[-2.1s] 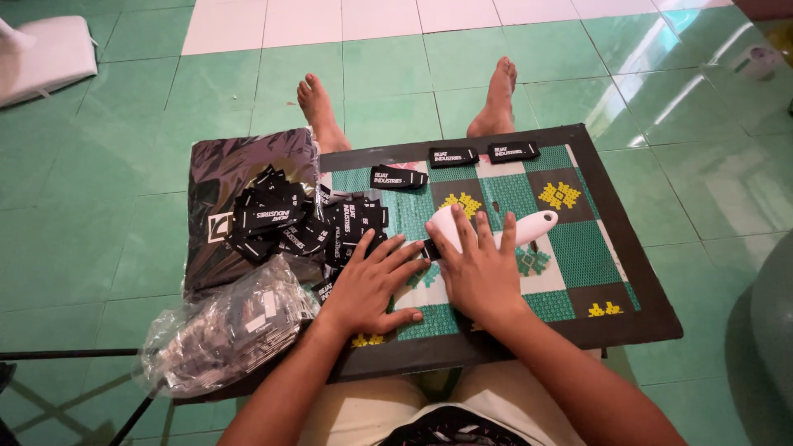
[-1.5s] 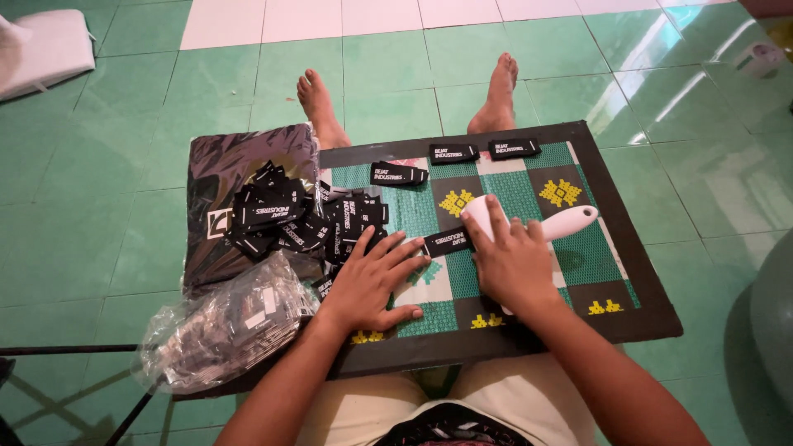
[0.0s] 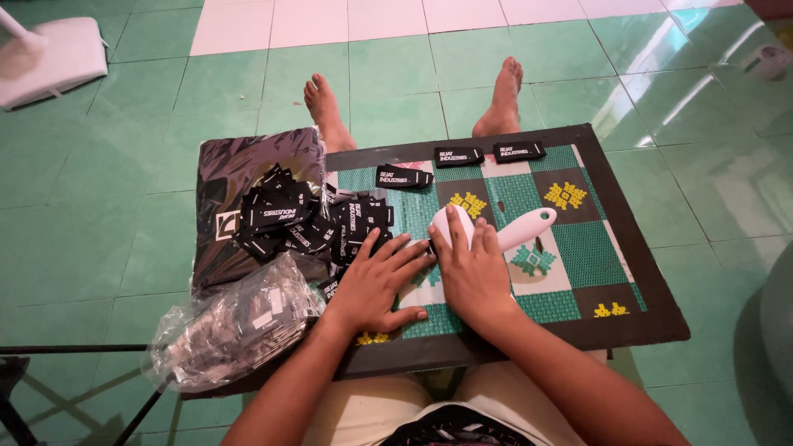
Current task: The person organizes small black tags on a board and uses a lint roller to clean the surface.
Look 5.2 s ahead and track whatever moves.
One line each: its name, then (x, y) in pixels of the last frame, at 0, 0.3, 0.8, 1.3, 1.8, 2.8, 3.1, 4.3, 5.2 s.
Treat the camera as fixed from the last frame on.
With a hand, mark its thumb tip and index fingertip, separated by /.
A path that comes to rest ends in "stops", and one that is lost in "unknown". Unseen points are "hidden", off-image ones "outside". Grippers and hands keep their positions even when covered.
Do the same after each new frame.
white lint roller: (481, 249) (484, 249) (492, 247) (515, 240) (523, 239) (481, 247) (482, 248) (496, 243) (533, 239)
right hand: (450, 262)/(433, 228) (453, 261)/(436, 227) (463, 258)/(442, 225) (488, 249)/(464, 219) (497, 238)/(483, 205) (446, 255)/(432, 228) (446, 255)/(433, 229) (467, 250)/(447, 225) (503, 235)/(493, 205)

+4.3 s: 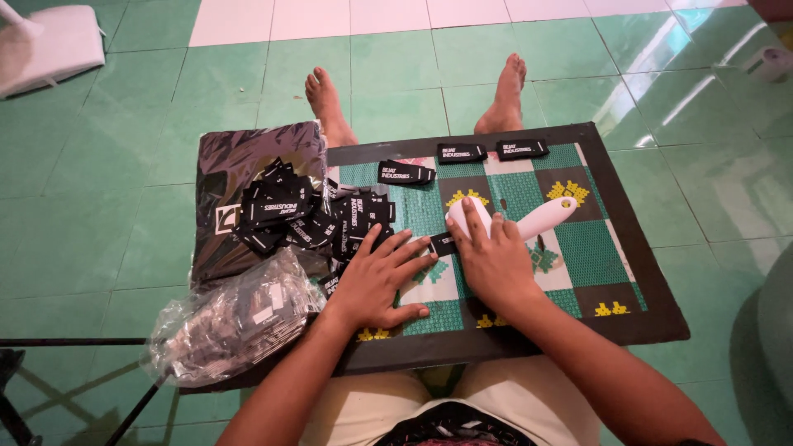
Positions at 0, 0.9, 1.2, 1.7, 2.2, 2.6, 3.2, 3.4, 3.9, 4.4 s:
white lint roller: (499, 240) (537, 237) (489, 251) (484, 246) (491, 245) (525, 238) (499, 251) (482, 254) stops
right hand: (470, 247)/(451, 221) (507, 233)/(497, 202) (458, 246)/(444, 218) (450, 263)/(434, 226) (469, 261)/(443, 223) (501, 253)/(477, 213) (468, 262)/(459, 217) (454, 269)/(448, 214) (456, 268)/(449, 219) (452, 270)/(438, 224)

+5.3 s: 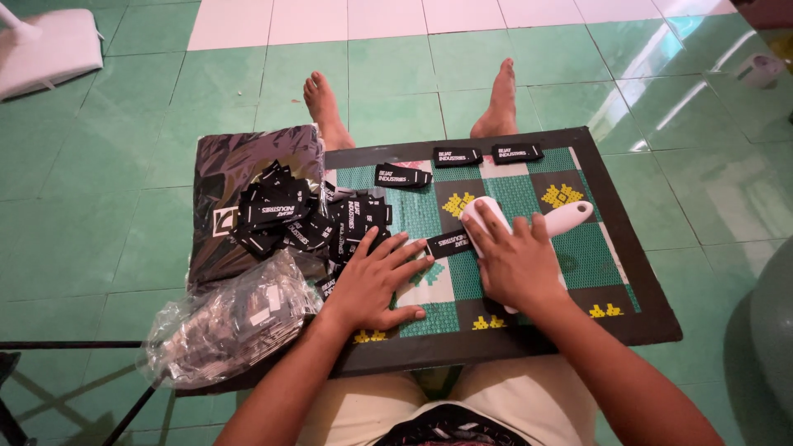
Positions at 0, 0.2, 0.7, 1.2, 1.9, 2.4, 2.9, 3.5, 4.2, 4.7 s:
white lint roller: (514, 244) (519, 246) (504, 247) (477, 253) (481, 252) (490, 250) (517, 243) (481, 254) (478, 251) (492, 248)
right hand: (482, 261)/(467, 219) (488, 261)/(475, 215) (477, 256)/(462, 217) (447, 265)/(430, 229) (449, 262)/(436, 226) (462, 263)/(443, 225) (486, 255)/(471, 217) (455, 262)/(439, 226) (448, 272)/(436, 224) (465, 262)/(446, 222)

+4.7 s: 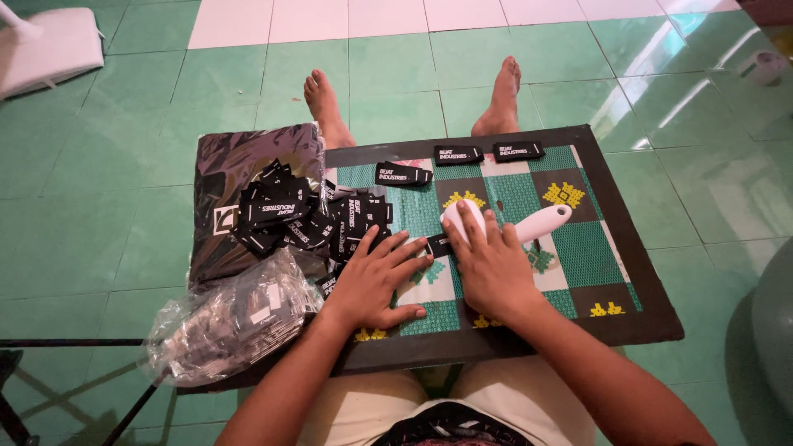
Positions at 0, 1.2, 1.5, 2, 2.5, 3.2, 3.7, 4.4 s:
white lint roller: (493, 247) (494, 249) (479, 253) (478, 250) (485, 249) (502, 246) (527, 245) (478, 249)
right hand: (466, 261)/(447, 220) (467, 255)/(456, 216) (451, 260)/(438, 221) (446, 257)/(431, 227) (452, 255)/(439, 225) (477, 253)/(455, 223) (500, 243)/(487, 206) (446, 256)/(431, 225)

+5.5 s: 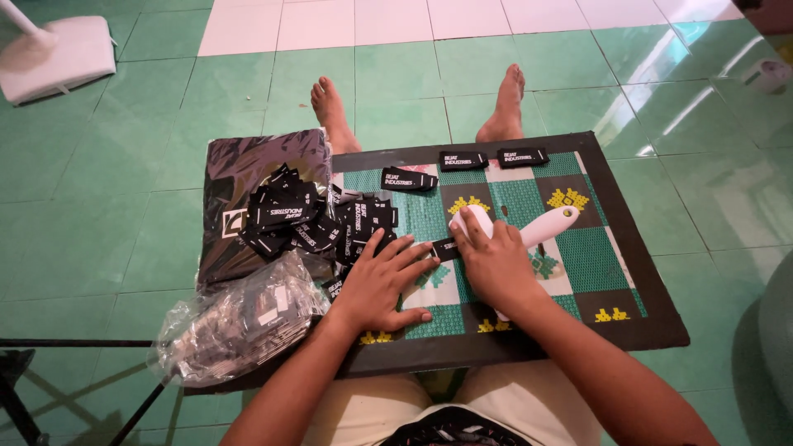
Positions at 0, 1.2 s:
white lint roller: (501, 250) (547, 245)
right hand: (475, 254)/(454, 226) (471, 261)/(461, 248)

